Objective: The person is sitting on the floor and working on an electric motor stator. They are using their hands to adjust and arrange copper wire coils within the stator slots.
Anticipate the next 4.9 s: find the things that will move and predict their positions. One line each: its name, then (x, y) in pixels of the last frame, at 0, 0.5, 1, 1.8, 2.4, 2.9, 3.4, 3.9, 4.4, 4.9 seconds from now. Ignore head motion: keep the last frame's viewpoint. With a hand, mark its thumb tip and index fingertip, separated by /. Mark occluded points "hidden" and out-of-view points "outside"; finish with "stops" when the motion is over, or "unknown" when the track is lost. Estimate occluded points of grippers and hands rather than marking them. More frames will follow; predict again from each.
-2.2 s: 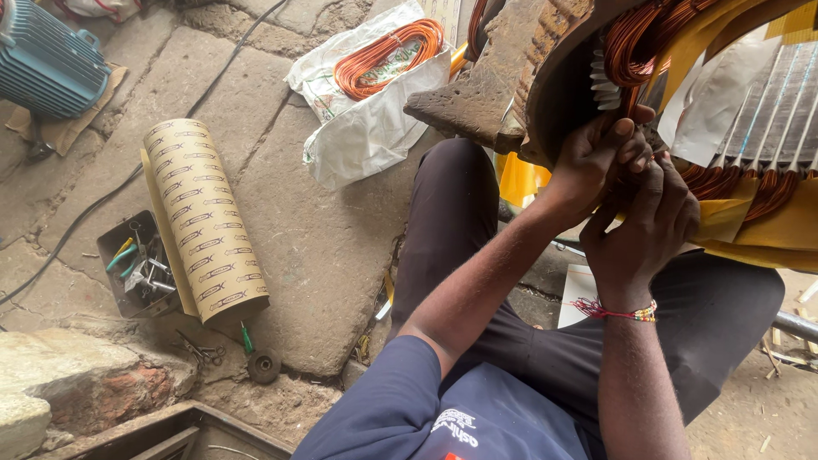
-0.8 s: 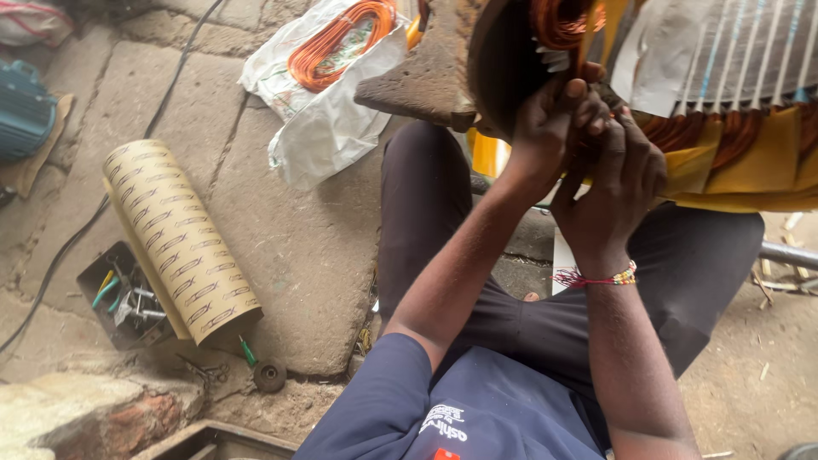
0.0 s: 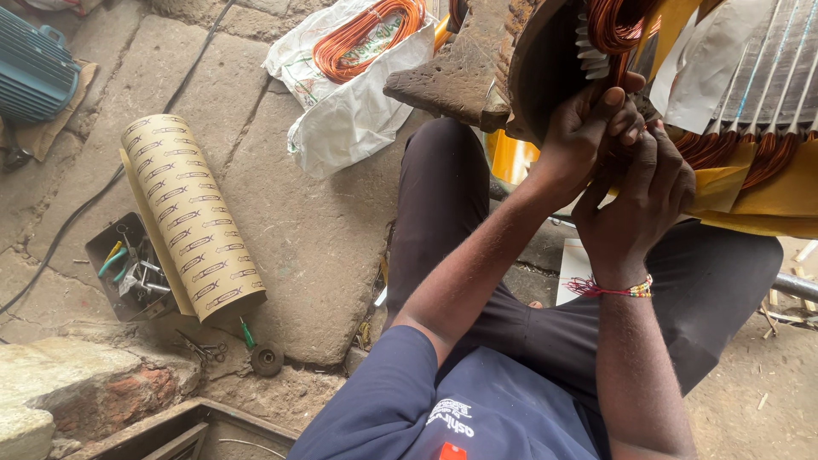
left hand: (617, 94)/(641, 85) (617, 93)/(641, 84) (616, 91)/(640, 85) (616, 91)/(640, 85) (616, 90)/(639, 85) (615, 90)/(639, 84) (605, 124)/(623, 97) (610, 104)/(622, 100) (605, 100)/(618, 96) (615, 108)/(627, 99)
right hand: (613, 171)/(641, 136) (614, 168)/(641, 137) (611, 169)/(641, 136) (614, 171)/(641, 134) (612, 170)/(642, 134) (612, 170)/(639, 134) (612, 180)/(631, 152) stops

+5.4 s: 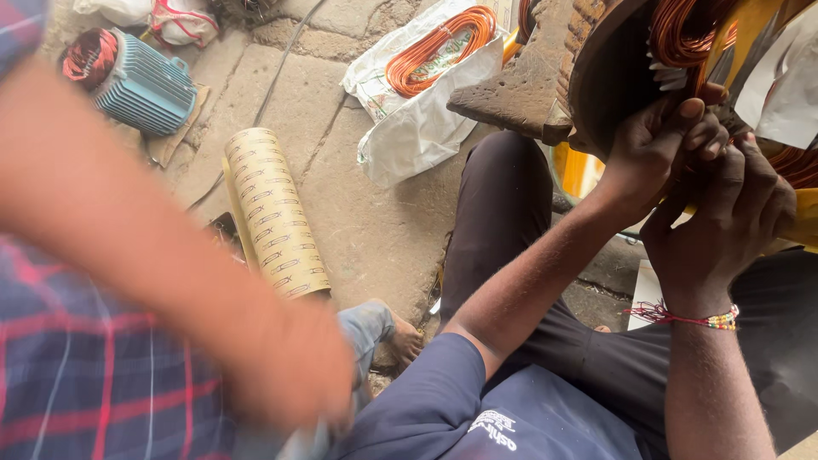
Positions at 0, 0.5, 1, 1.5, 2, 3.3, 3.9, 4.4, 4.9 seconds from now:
copper wire coil: (697, 79) (697, 81) (698, 85) (692, 85) (691, 89) (698, 84) (689, 86) (671, 73) (718, 105)
left hand: (696, 110)/(717, 109) (696, 110)/(718, 109) (696, 111)/(721, 108) (690, 111)/(715, 106) (691, 113)/(716, 105) (697, 110)/(724, 107) (685, 115)/(712, 111) (668, 111)/(688, 103) (669, 125)/(680, 134)
right hand: (703, 195)/(723, 164) (697, 205)/(720, 168) (693, 200)/(721, 167) (689, 203)/(720, 167) (687, 201)/(720, 168) (688, 204)/(720, 171) (679, 204)/(714, 168) (681, 211)/(690, 173) (704, 224)/(764, 185)

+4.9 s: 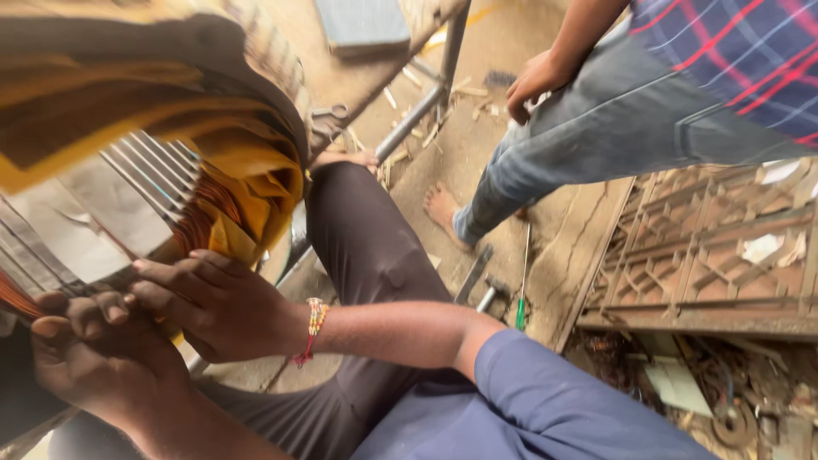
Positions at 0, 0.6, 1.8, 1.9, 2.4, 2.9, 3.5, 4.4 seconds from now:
copper wire coil: (20, 302) outside (28, 341) (30, 338) (56, 329) (57, 306) (79, 286) (49, 309)
left hand: (45, 329)/(68, 314) (68, 313)/(72, 290) (71, 342)/(54, 327) (76, 338)/(68, 325) (93, 320)/(105, 317) (116, 305)/(121, 296) (139, 294)/(127, 289) (68, 323)/(65, 291)
right hand: (181, 320)/(138, 285) (156, 326)/(127, 285) (149, 354)/(114, 307) (145, 354)/(111, 305) (149, 355)/(115, 314) (146, 345)/(115, 315) (185, 316)/(150, 296) (173, 365)/(129, 306)

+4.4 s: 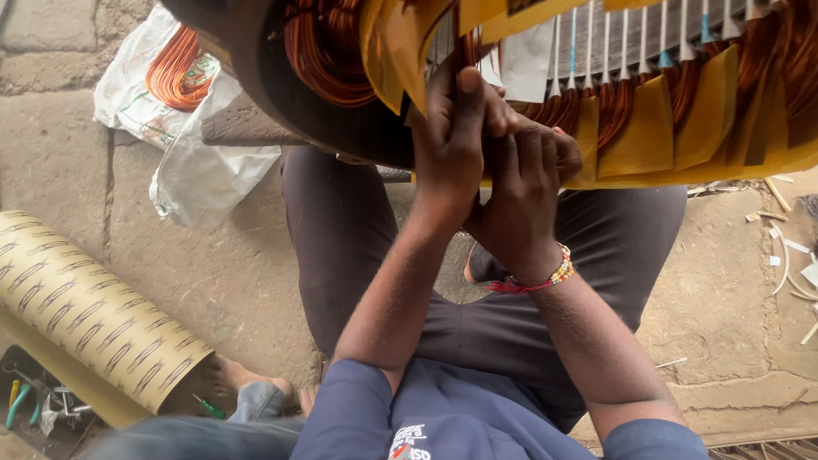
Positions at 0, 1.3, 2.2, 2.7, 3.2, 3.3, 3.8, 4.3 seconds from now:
copper wire coil: (468, 54) (463, 51) (470, 49) (471, 47) (467, 51) (465, 55) (458, 66) (454, 42)
left hand: (478, 79)/(488, 52) (471, 65)/(504, 90) (473, 70)/(501, 87) (473, 74)/(504, 94) (464, 74)/(495, 94) (463, 75)/(494, 95) (453, 82)/(482, 95) (453, 58)/(486, 80)
right hand: (452, 172)/(498, 108) (445, 177)/(474, 136) (482, 149)/(490, 148) (488, 147)/(492, 140) (484, 146)/(490, 130) (481, 146)/(488, 134) (474, 152)/(486, 139) (478, 147)/(489, 144)

